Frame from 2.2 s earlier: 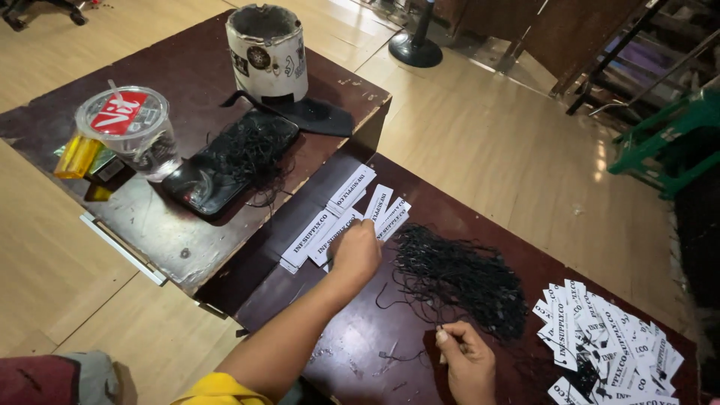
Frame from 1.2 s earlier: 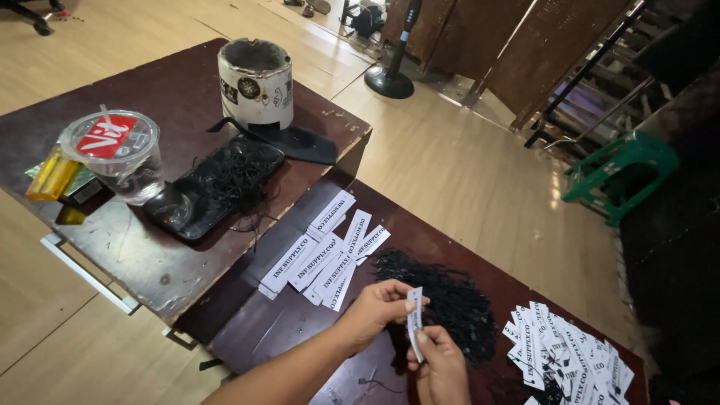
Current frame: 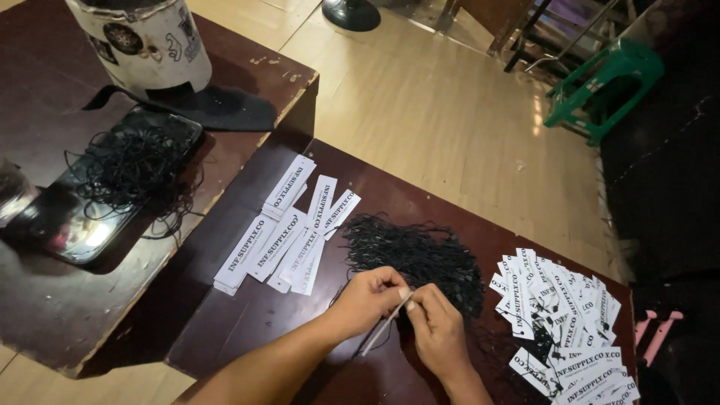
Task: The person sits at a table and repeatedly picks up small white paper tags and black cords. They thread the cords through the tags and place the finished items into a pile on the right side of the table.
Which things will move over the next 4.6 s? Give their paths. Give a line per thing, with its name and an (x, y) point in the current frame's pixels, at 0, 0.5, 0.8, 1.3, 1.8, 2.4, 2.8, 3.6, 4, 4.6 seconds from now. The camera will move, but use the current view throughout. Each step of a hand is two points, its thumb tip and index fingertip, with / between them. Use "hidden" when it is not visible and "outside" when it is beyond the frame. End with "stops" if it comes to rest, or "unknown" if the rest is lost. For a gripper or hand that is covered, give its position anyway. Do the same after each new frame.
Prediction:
white paper tag: (386, 322) (387, 321) (446, 263) (512, 299) (614, 370) (582, 349) stops
black cord: (408, 297) (405, 296) (403, 277) (478, 334) (548, 400) hidden hidden hidden hidden hidden
black cord: hidden hidden hidden hidden hidden (441, 318) (418, 311) (428, 331) (425, 331) (434, 309)
left hand: (408, 290)/(406, 296) (396, 284)/(393, 291) (365, 248)/(360, 255) (402, 311)/(395, 314) (402, 322)/(400, 322) (398, 302)/(400, 301) (400, 325)/(402, 320) (420, 325)/(408, 331) (419, 339)/(418, 327) (381, 272)/(376, 275)
right hand: (412, 299)/(411, 309) (410, 304)/(411, 299) (443, 286)/(446, 288) (493, 321)/(498, 334) (586, 387)/(598, 384) (471, 343)/(467, 334) (433, 331)/(431, 310) (449, 332)/(443, 334) (442, 333)/(439, 328) (474, 326)/(474, 319)

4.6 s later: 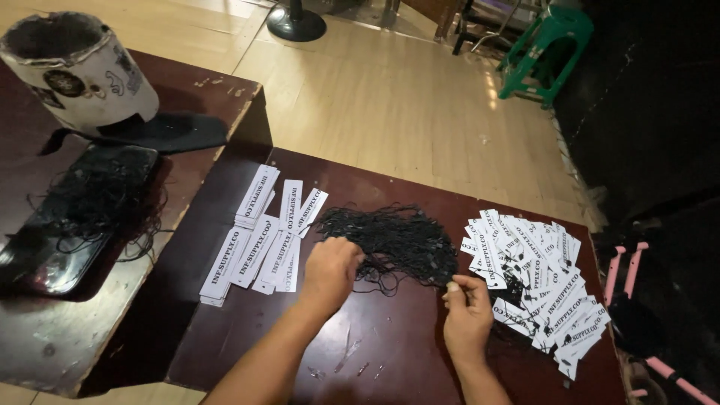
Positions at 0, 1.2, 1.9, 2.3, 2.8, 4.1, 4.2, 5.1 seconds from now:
black cord: (414, 278) (411, 300) (401, 303) (388, 288) (391, 297) stops
left hand: (360, 255)/(355, 259) (403, 307)/(417, 281) (404, 303)/(392, 304) (361, 255)/(356, 258) (278, 231)/(274, 224) (289, 212)/(280, 200) (289, 212)/(286, 203) (267, 223)/(266, 226)
right hand: (453, 286)/(453, 280) (409, 311)/(407, 314) (403, 308)/(401, 307) (411, 300)/(409, 304) stops

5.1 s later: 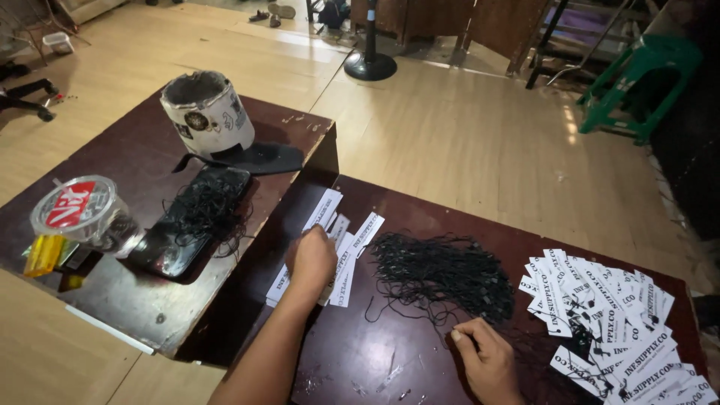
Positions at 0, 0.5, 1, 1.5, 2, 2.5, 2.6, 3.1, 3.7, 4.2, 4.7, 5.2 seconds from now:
white paper tag: (338, 232) (337, 236) (353, 267) (425, 297) (456, 328) (455, 325) (454, 326) (443, 335) (442, 337) (442, 340) (438, 345) (439, 348)
black cord: (442, 327) (441, 328) (441, 326) (448, 327) (474, 317) (474, 316) (473, 315) (471, 315) (467, 318) stops
left hand: (326, 242)/(325, 245) (326, 238)/(330, 241) (358, 261)/(348, 252) (430, 274)/(440, 282) (459, 321)/(468, 316) (458, 318)/(466, 321) (460, 319)/(467, 319) (464, 325)/(468, 322) (461, 317)/(466, 321) (461, 326)/(464, 322) stops

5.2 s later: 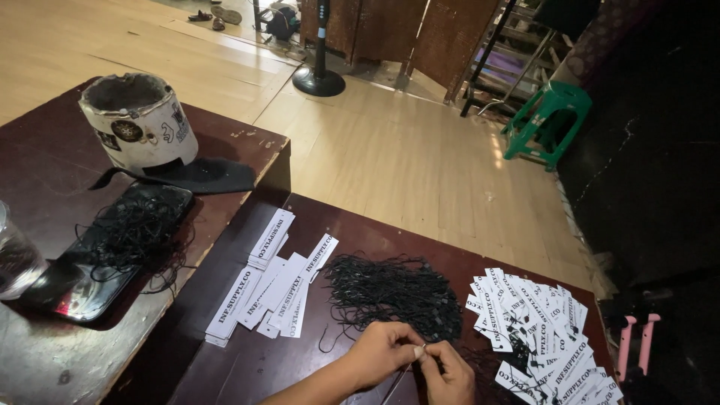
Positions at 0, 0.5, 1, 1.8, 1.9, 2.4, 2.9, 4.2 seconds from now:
white paper tag: (401, 376) (405, 376) (398, 378) (401, 379) (400, 380) (397, 381) (408, 356) (478, 323)
black cord: (424, 345) (423, 346) (422, 346) (419, 342) (420, 342) (418, 346) (402, 331) (452, 366)
left hand: (420, 350)/(423, 349) (416, 350)/(418, 352) (414, 349)/(413, 353) (412, 344)/(408, 351) (413, 342)/(410, 351) (409, 334)/(405, 345) (393, 307)/(391, 316) (419, 382)/(419, 380)
right hand: (421, 350)/(423, 360) (422, 353)/(420, 362) (418, 353)/(421, 366) (420, 360)/(424, 341) (420, 359)/(423, 342) (422, 363)/(423, 360) (419, 356)/(424, 367) (469, 351)/(469, 354)

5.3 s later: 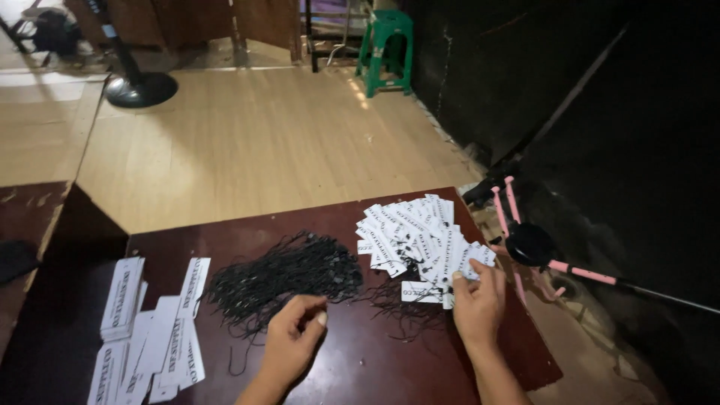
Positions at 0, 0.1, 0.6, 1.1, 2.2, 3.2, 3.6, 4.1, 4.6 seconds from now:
black cord: hidden hidden (304, 309) (296, 314) (296, 317) (299, 313) (321, 314) (308, 299) (315, 295)
left hand: (322, 317)/(327, 304) (314, 309)/(320, 297) (266, 291)/(270, 278) (283, 295)/(290, 288) (285, 300)/(293, 292) (285, 302)/(293, 294) (313, 321)/(318, 310) (268, 289)/(274, 294) (247, 286)/(253, 291)
right hand: (458, 276)/(467, 264) (453, 277)/(462, 265) (340, 317)/(334, 314) (306, 333)/(305, 329) (310, 326)/(308, 327) (314, 320)/(317, 323) (331, 307)/(330, 311) (351, 290)/(348, 294) (374, 276)/(374, 275)

